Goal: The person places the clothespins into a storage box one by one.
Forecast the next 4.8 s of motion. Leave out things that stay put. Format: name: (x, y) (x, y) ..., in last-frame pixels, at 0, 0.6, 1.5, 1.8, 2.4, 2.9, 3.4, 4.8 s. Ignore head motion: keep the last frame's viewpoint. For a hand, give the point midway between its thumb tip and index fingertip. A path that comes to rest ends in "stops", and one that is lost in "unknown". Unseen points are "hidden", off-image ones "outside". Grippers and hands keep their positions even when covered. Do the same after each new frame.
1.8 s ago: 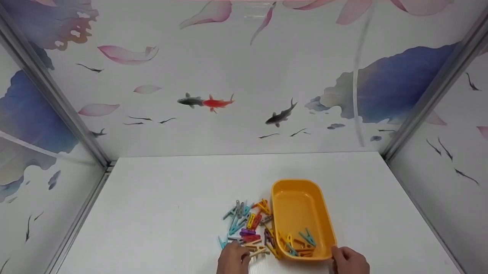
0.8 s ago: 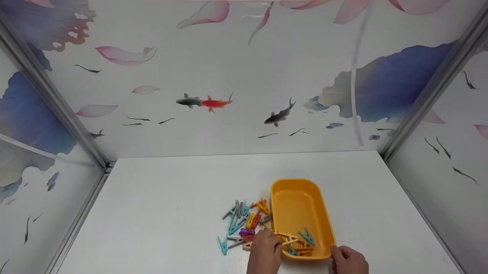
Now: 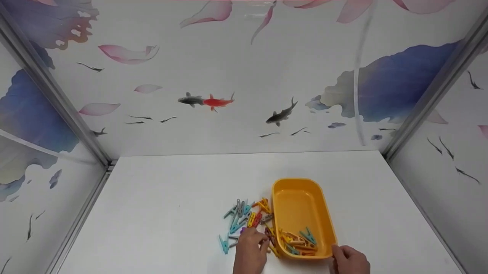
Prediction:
beige clothespin: (256, 246) (256, 246) (256, 246) hidden hidden hidden (284, 229) (283, 232)
left hand: (273, 241) (254, 243) (268, 250) (271, 251) (272, 249) (275, 236) (289, 228) unknown

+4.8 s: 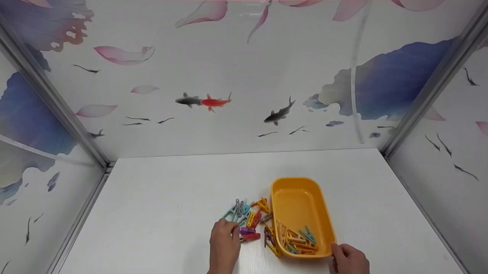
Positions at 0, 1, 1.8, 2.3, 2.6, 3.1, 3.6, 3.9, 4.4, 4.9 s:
turquoise clothespin: hidden (224, 244) (228, 242) (237, 236) (253, 229) (279, 232) (291, 237) (289, 244) stops

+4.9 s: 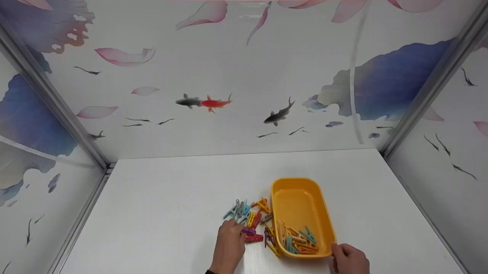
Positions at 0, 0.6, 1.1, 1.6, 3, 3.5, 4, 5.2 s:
gray clothespin: (239, 239) (239, 239) (240, 238) (243, 235) (290, 240) (285, 243) stops
left hand: (249, 231) (238, 237) (237, 240) (240, 238) (289, 238) (263, 231) (252, 234) (250, 240)

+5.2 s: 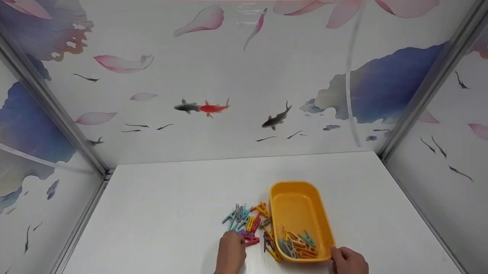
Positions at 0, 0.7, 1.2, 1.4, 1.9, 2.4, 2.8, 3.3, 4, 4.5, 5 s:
red clothespin: (252, 241) (267, 227) (282, 230) (286, 231) (289, 228) stops
purple clothespin: (248, 235) (248, 235) (248, 235) (248, 235) (248, 235) (248, 235) (248, 235) (248, 237) (250, 235) (265, 231) (285, 235)
left hand: (249, 245) (265, 233) (280, 234) (284, 234) (272, 231) (251, 230) (245, 231) (245, 234) (249, 235) (264, 232) (286, 235)

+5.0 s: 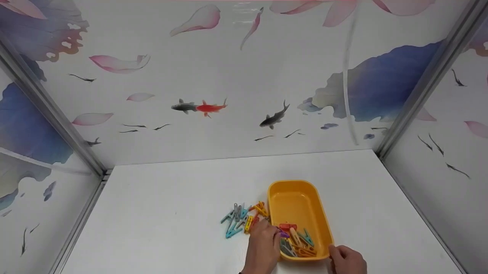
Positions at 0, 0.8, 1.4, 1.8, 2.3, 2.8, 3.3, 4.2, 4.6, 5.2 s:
purple clothespin: (284, 234) (284, 244) stops
dark brown clothespin: (266, 241) (266, 241) (266, 241) (266, 241) (266, 241) (265, 240) (263, 234) (284, 227) stops
left hand: (284, 234) (272, 231) (264, 238) (263, 244) (266, 250) (263, 248) (261, 243) (284, 239) (275, 239) (269, 247)

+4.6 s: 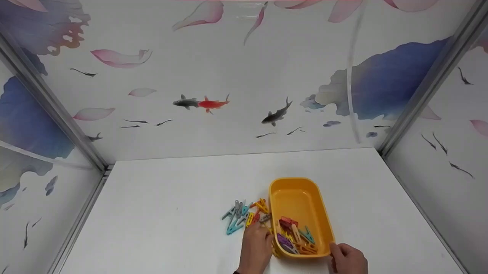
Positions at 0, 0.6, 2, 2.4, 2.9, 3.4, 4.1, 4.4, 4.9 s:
yellow clothespin: (274, 250) (274, 250) (264, 238) (268, 230) (283, 228) (296, 231) (298, 239) stops
left hand: (276, 236) (270, 243) (261, 243) (266, 236) (280, 232) (293, 235) (281, 229) (267, 227) (256, 226)

